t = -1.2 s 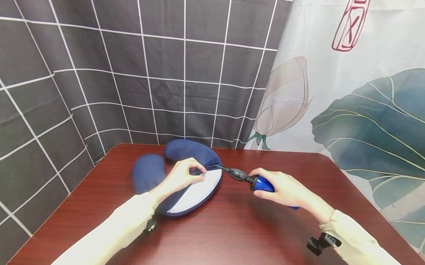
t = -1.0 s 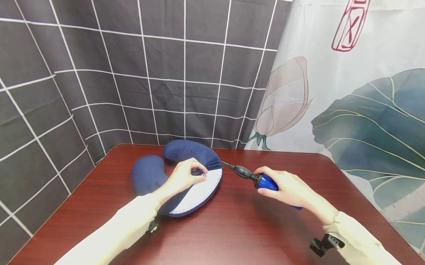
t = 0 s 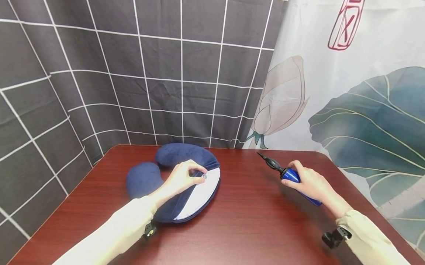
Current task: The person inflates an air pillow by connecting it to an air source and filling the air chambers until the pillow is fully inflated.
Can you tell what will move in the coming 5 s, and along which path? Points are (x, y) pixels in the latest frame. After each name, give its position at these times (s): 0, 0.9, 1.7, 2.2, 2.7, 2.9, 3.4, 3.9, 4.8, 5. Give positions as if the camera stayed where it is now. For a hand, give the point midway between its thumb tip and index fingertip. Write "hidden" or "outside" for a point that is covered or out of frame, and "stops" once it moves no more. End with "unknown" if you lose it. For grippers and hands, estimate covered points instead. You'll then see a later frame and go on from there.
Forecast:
blue hand air pump with black nozzle: (292, 177) (295, 187) stops
right hand: (289, 174) (292, 185) (292, 185) (291, 185) (287, 175) (277, 170) (244, 166) (222, 170) (212, 172) (211, 173)

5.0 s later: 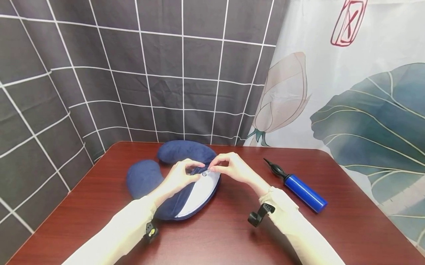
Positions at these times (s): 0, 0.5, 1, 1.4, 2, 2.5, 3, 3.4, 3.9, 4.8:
left hand: (205, 172) (204, 172) (204, 173) (204, 172) (204, 172) (203, 173) (204, 173) (207, 173) (207, 171) (209, 179)
right hand: (212, 170) (209, 170) (211, 174) (211, 174) (209, 175) (207, 176) (208, 177) (218, 167) (218, 169) (223, 175)

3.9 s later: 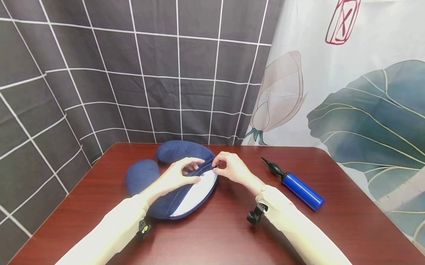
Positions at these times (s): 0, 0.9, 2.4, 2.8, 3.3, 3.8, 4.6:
navy U-shaped inflatable neck pillow: (183, 189) (184, 186) (185, 183) stops
left hand: (205, 171) (207, 179) (205, 196) (202, 195) (201, 196) (207, 193) (216, 183)
right hand: (216, 169) (221, 175) (224, 180) (224, 180) (228, 177) stops

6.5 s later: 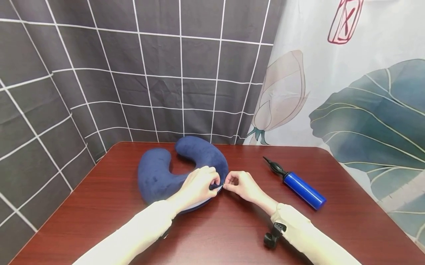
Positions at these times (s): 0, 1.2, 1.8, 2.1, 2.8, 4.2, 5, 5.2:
navy U-shaped inflatable neck pillow: (189, 179) (184, 175) (184, 176) (184, 176) (184, 176) (184, 175) stops
left hand: (220, 187) (205, 189) (204, 190) (205, 189) (208, 185) (207, 187) (197, 184) (194, 181)
right hand: (227, 187) (221, 181) (222, 184) (219, 188) (218, 183) (215, 189) (214, 181) (214, 180)

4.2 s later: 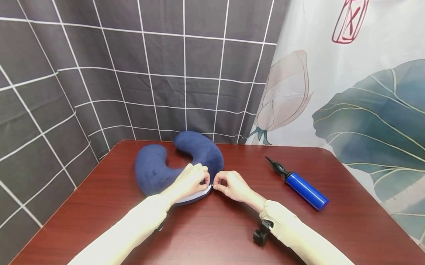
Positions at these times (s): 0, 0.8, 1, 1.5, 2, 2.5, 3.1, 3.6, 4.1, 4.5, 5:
left hand: (209, 186) (199, 183) (196, 180) (202, 181) (204, 184) (203, 183) (205, 182) (212, 174) (206, 180) (202, 184) (203, 185)
right hand: (217, 188) (216, 180) (216, 179) (217, 176) (220, 179) (218, 182) (217, 181) (219, 172) stops

